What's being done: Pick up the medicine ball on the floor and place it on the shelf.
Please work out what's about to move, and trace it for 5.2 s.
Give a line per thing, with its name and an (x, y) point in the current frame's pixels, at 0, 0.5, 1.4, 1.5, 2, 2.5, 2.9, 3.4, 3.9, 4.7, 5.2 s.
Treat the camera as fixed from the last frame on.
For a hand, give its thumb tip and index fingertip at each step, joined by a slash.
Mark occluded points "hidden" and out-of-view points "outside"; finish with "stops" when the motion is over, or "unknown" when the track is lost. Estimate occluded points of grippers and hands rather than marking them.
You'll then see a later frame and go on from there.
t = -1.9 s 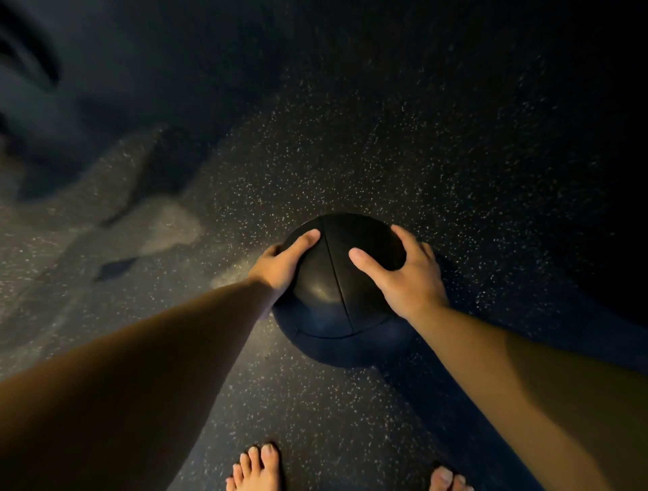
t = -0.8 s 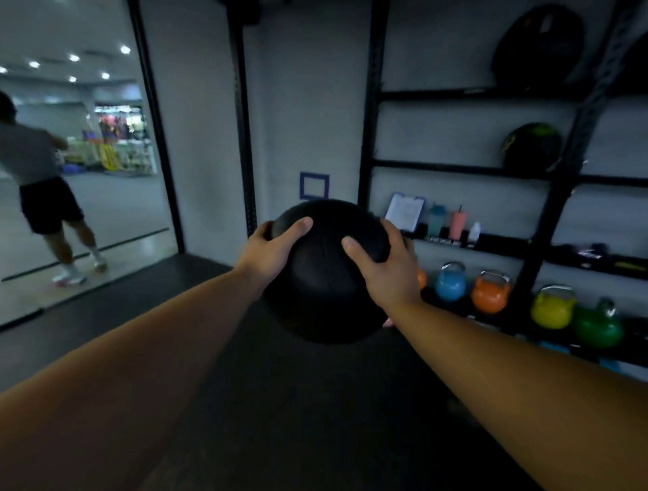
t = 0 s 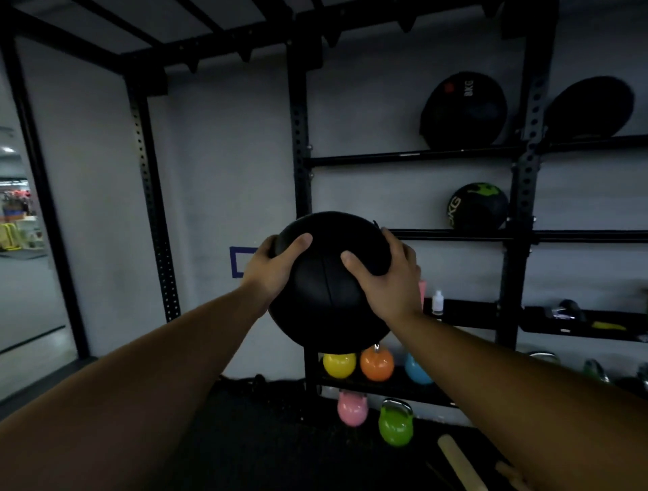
black leather medicine ball: (334, 282) (322, 229) (333, 210) (334, 211) (336, 214) (343, 214) stops
left hand: (309, 234)/(298, 238) (308, 198)/(304, 203) (332, 199)/(321, 191) (335, 202)/(326, 192) (336, 205)/(332, 195) (331, 207)/(329, 206) (338, 225)/(341, 221) (366, 256)/(374, 251) (372, 374)/(392, 359) (418, 340)/(426, 334) (446, 350)/(450, 344)
right hand: (345, 252)/(380, 223) (326, 210)/(351, 198) (333, 194)/(337, 191) (336, 193)/(339, 192) (343, 196)/(344, 196) (343, 202)/(348, 201) (353, 230)/(364, 228) (398, 272)/(416, 279) (433, 452)/(463, 478) (473, 389)/(488, 399) (508, 389)/(522, 400)

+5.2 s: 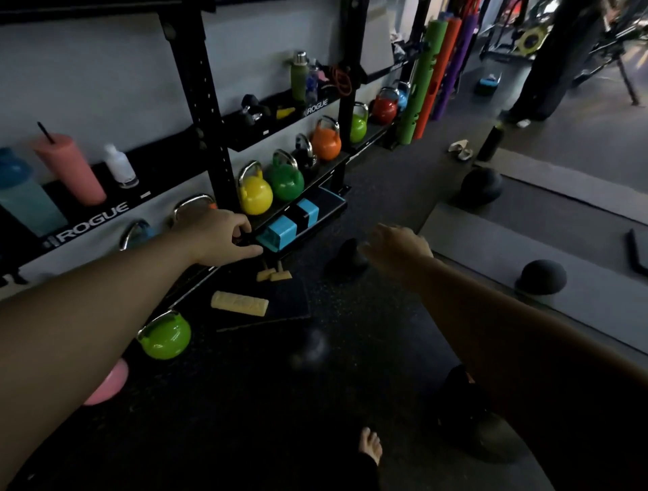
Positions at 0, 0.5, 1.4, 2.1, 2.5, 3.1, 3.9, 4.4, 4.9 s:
black leather medicine ball: (304, 349) (304, 349) (303, 345) (292, 333) (249, 262) (39, 47) outside outside outside
left hand: (264, 250)/(250, 234) (288, 258)/(274, 257) (295, 335)/(281, 331) (280, 318)/(267, 331) (234, 250)/(218, 261) outside outside outside outside
right hand: (359, 245)/(367, 243) (328, 259)/(332, 254) (302, 332)/(313, 321) (293, 323)/(307, 310) (255, 256)/(270, 237) (43, 22)/outside outside outside outside

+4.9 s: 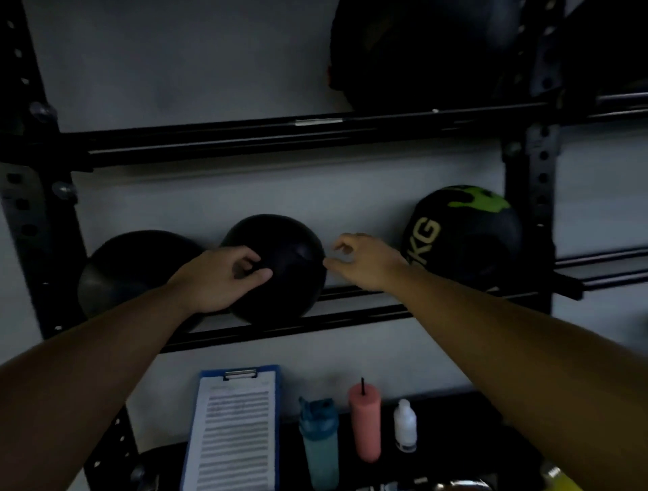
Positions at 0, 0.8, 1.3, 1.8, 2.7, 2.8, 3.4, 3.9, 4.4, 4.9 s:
left hand: (270, 273)/(262, 262) outside unknown

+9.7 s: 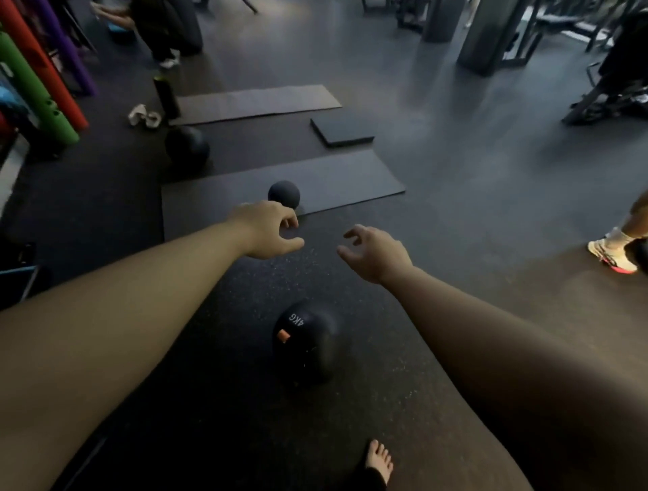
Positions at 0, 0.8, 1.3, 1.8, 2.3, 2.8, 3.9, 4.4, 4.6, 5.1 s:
large black 4KG medicine ball: (310, 339) (310, 339) (310, 339) (315, 335) (312, 334) (255, 314) outside outside hidden hidden
left hand: (306, 241)/(296, 226) (275, 267)/(262, 262) (288, 307)/(274, 310) (287, 315)/(273, 329) (278, 318)/(280, 336) (216, 307)/(212, 320) unknown
right hand: (339, 245)/(347, 236) (300, 261)/(306, 255) (300, 299)/(303, 293) (306, 304)/(309, 297) (304, 305)/(308, 297) (252, 294)/(251, 276) outside unknown

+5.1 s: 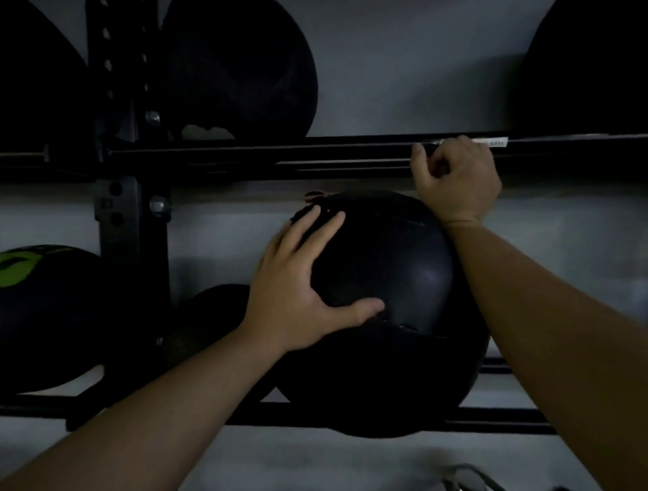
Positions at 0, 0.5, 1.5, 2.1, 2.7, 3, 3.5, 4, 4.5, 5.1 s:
large black 4KG medicine ball: (377, 312) (393, 314) hidden hidden hidden hidden hidden hidden hidden hidden
left hand: (381, 306)/(347, 218) (373, 280)/(344, 211) unknown
right hand: (420, 147)/(431, 175) (405, 212)/(399, 201) unknown

